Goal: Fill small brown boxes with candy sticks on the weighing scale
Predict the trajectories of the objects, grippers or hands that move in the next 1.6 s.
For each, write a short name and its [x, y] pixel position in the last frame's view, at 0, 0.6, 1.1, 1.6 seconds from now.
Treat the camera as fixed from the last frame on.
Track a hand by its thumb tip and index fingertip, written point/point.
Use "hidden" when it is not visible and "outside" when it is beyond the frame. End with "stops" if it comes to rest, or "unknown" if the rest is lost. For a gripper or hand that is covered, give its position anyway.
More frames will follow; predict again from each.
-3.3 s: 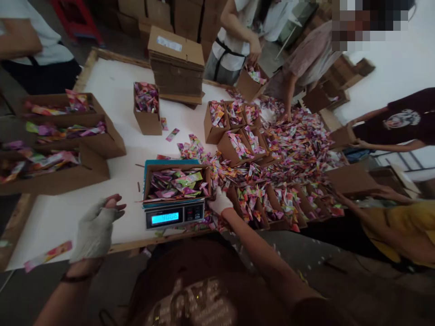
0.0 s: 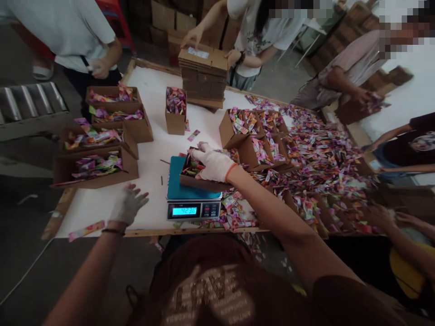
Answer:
bunch of wrapped candy sticks: [195, 163] [226, 158] [244, 164] [252, 186]
right hand: [198, 176]/[187, 152] [243, 157]/[233, 158] [257, 155]/[249, 156] [265, 182]/[264, 185]

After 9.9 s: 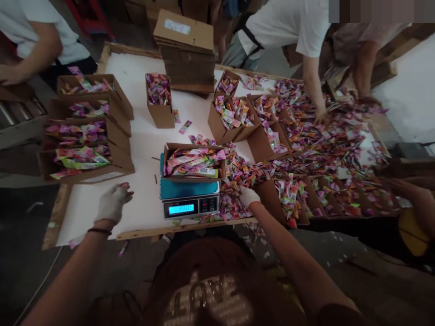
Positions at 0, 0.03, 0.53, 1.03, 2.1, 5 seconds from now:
left hand: [128, 181]/[127, 184] [130, 184]/[129, 186] [190, 165]/[190, 166] [174, 165]/[178, 162] [132, 189]/[133, 184] [169, 151]/[166, 148]
right hand: [237, 197]/[235, 190] [240, 195]/[237, 189] [229, 158]/[222, 146] [231, 186]/[227, 181] [260, 178]/[256, 179] [234, 164]/[227, 159]

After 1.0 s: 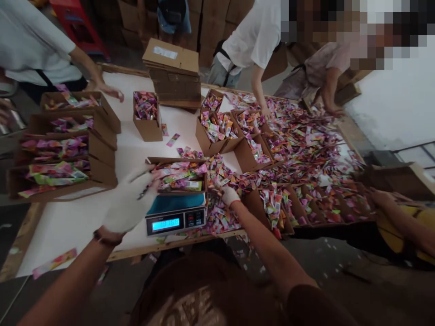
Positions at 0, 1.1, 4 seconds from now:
left hand: [155, 180]/[160, 177] [107, 207]/[111, 201] [152, 166]/[150, 162]
right hand: [218, 199]/[215, 193] [244, 190]/[239, 191] [218, 176]/[212, 172]

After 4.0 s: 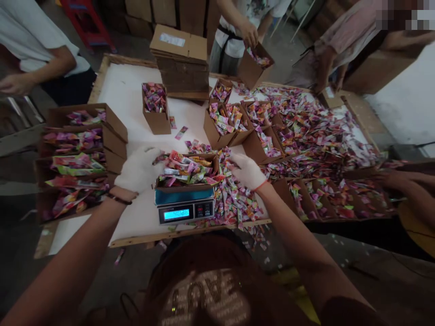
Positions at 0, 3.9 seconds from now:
small brown box of candy sticks: [188, 172] [81, 164]
left hand: [163, 158]/[161, 154] [188, 180]/[191, 184]
right hand: [228, 169]/[221, 164] [214, 174]/[206, 165]

